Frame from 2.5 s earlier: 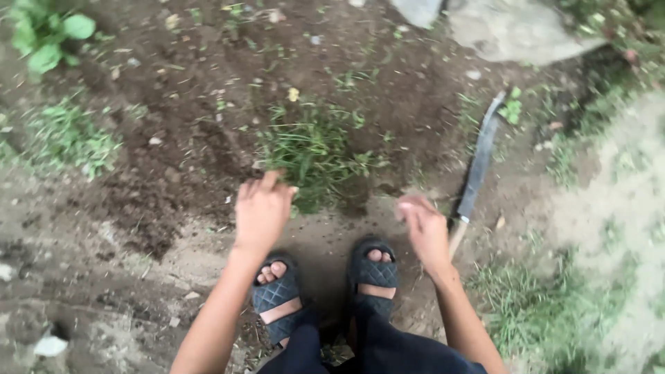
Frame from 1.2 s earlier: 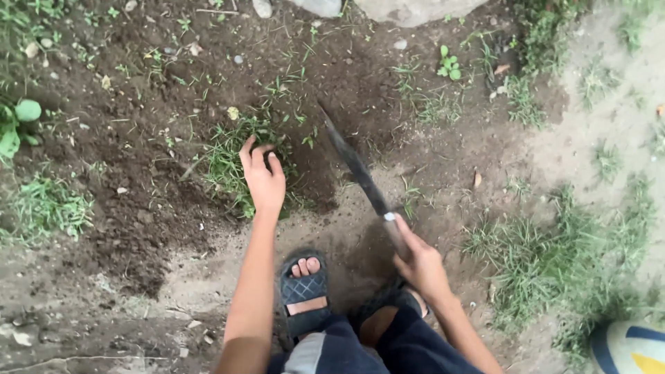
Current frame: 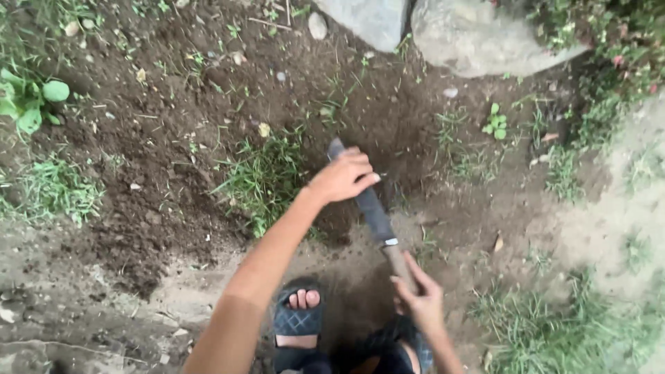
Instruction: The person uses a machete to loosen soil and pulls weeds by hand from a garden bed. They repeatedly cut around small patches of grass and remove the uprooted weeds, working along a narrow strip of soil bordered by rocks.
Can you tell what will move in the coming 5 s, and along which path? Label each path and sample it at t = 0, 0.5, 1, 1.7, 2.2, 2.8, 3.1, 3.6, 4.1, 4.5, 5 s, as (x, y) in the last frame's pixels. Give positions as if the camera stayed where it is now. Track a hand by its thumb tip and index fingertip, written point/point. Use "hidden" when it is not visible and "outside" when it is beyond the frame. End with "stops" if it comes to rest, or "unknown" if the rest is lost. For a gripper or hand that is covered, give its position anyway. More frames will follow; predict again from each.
machete with wooden handle: (376, 216) (428, 241) (376, 200) (413, 177) (446, 200) (444, 206) (421, 199) (410, 206) stops
left hand: (376, 176)/(368, 179) (436, 206)/(427, 208) (389, 166)/(373, 175) (435, 158)/(428, 152) (347, 94)/(334, 74) (326, 115)/(320, 118) (333, 84)/(318, 69) (330, 68)/(331, 75) (330, 70)/(328, 71) (308, 57)/(312, 67) (343, 87)/(340, 90)
right hand: (395, 286)/(407, 254) (479, 344)/(485, 308) (387, 262)/(400, 236) (429, 237)/(438, 205) (442, 300)/(470, 261) (422, 284)/(433, 263) (402, 282)/(410, 273) (397, 287)/(401, 277) stops

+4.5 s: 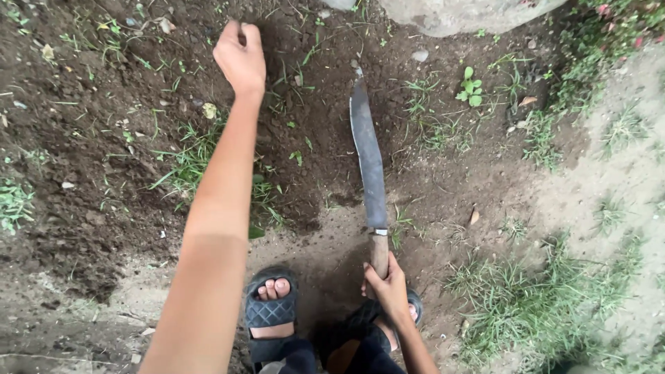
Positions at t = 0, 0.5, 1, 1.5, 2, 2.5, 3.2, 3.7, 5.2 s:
machete with wooden handle: (374, 185) (374, 185) (350, 196) (354, 203) (386, 209) (384, 208) (390, 222) stops
left hand: (243, 27)/(250, 38) (292, 59)/(290, 63) (257, 174)/(251, 178) (246, 132)/(246, 109) (272, 90)/(273, 86) (264, 124)/(266, 125) (271, 96)/(273, 102) (290, 110)/(265, 101) (272, 134)/(282, 134)
right hand: (366, 268)/(370, 260) (366, 267)/(369, 258) (384, 278)/(395, 249) (403, 274)/(401, 234) (394, 300)/(414, 257) (390, 300)/(408, 259) (365, 295)/(366, 276) (361, 286)/(364, 271) (361, 286)/(365, 276)

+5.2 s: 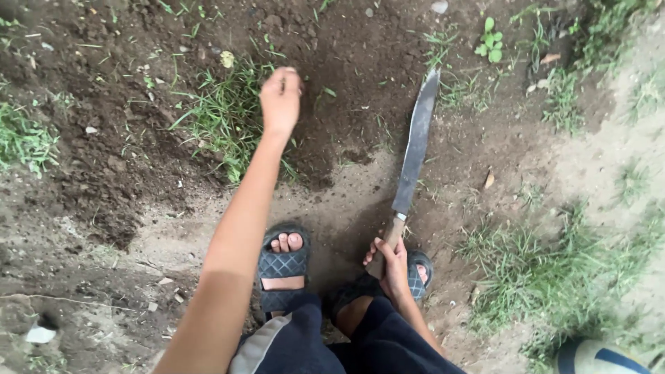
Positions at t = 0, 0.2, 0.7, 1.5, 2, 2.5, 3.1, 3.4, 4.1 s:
machete with wooden handle: (409, 175) (410, 173) (410, 172) (412, 171) (414, 171) (412, 172) (413, 170) (412, 171) (426, 174)
left hand: (293, 76)/(302, 76) (308, 85)/(314, 74) (316, 69)/(312, 64) (317, 66)/(313, 61) (323, 68)/(317, 70) (280, 112)/(273, 110) (341, 134)/(331, 129) (301, 105)/(303, 112) (337, 129)/(332, 124)
right hand: (377, 240)/(381, 231) (380, 242)/(380, 231) (380, 241)/(381, 228) (382, 240)/(382, 227) (381, 239)/(382, 227) (381, 240)/(382, 228) (381, 236)/(384, 228) (380, 236)/(383, 229) (395, 240)/(400, 237)

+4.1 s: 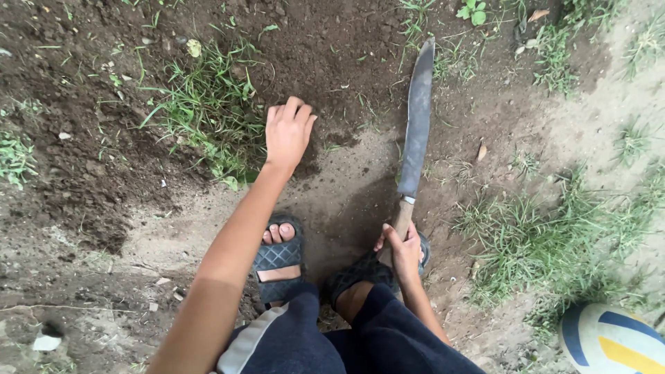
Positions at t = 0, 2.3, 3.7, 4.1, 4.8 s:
machete with wooden handle: (414, 156) (404, 163) (442, 190) (464, 153) (452, 145)
left hand: (315, 118)/(308, 113) (405, 160)/(409, 134) (435, 57)/(420, 48) (411, 41)/(404, 47) (379, 30)/(372, 6)
right hand: (386, 227)/(392, 224) (409, 254)/(425, 219) (431, 279)/(450, 259) (435, 225)/(443, 207) (410, 216)/(409, 208)

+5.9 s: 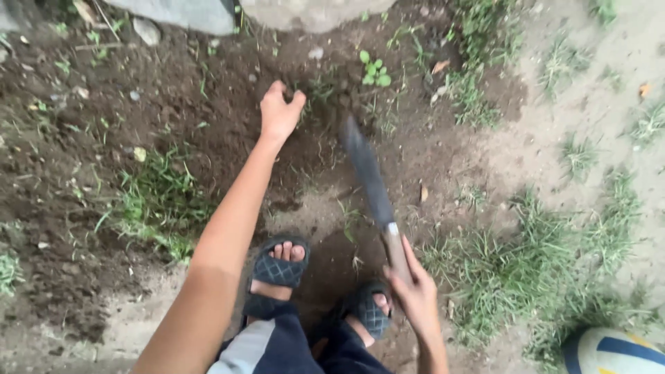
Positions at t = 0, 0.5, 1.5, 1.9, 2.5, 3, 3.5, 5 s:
machete with wooden handle: (379, 203) (350, 167) (415, 240) (386, 210) (403, 228) (402, 230) (400, 234) (395, 230)
small grass tuft: (380, 112) (380, 112) (380, 112) (380, 112) (380, 112) (380, 112) (395, 107) hidden
left hand: (297, 91)/(287, 94) (301, 83)/(293, 77) (317, 68)/(315, 64) (323, 118)/(338, 107) (385, 102)/(384, 94) (372, 99)/(375, 89) (390, 86)/(392, 103) (339, 222)/(337, 220)
right hand: (385, 278)/(405, 238) (356, 235)/(370, 205) (416, 332)/(439, 303) (378, 276)/(399, 249) (386, 316)/(411, 293) (384, 309)/(410, 286) (383, 311)/(408, 286) (379, 313)/(404, 290)

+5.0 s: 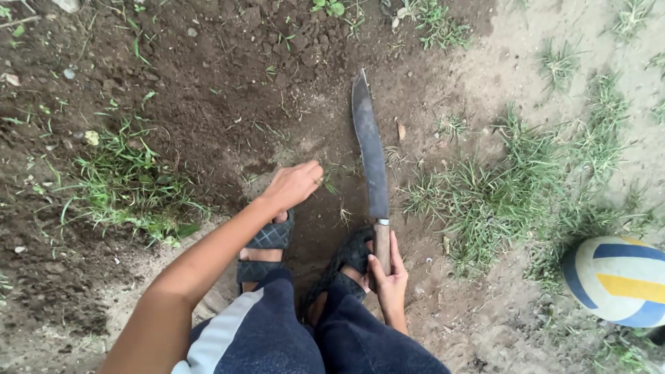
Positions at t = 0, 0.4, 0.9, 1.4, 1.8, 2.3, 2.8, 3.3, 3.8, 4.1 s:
machete with wooden handle: (375, 177) (375, 179) (376, 180) (373, 178) (375, 176) (373, 176) (326, 166) (411, 175) (426, 114) (452, 140)
thin grass sprig: (329, 179) (331, 180) (331, 177) (319, 177) (310, 182) (329, 188) hidden hidden hidden hidden
left hand: (316, 179)/(314, 178) (336, 191)/(317, 180) (318, 182)/(316, 187) (314, 179)/(311, 179) (316, 182)/(319, 179) (316, 168)/(316, 179) (136, 176)/(89, 157) (294, 157)/(300, 133) (306, 166)/(307, 145) (302, 168)/(301, 151)
right hand: (371, 262)/(393, 234) (372, 263)/(394, 235) (372, 263)/(395, 234) (370, 261)/(392, 233) (372, 261)/(394, 233) (369, 262)/(391, 233) (345, 262)/(361, 229) (396, 272)/(427, 239) (403, 178)/(433, 153) (438, 209)/(463, 183)

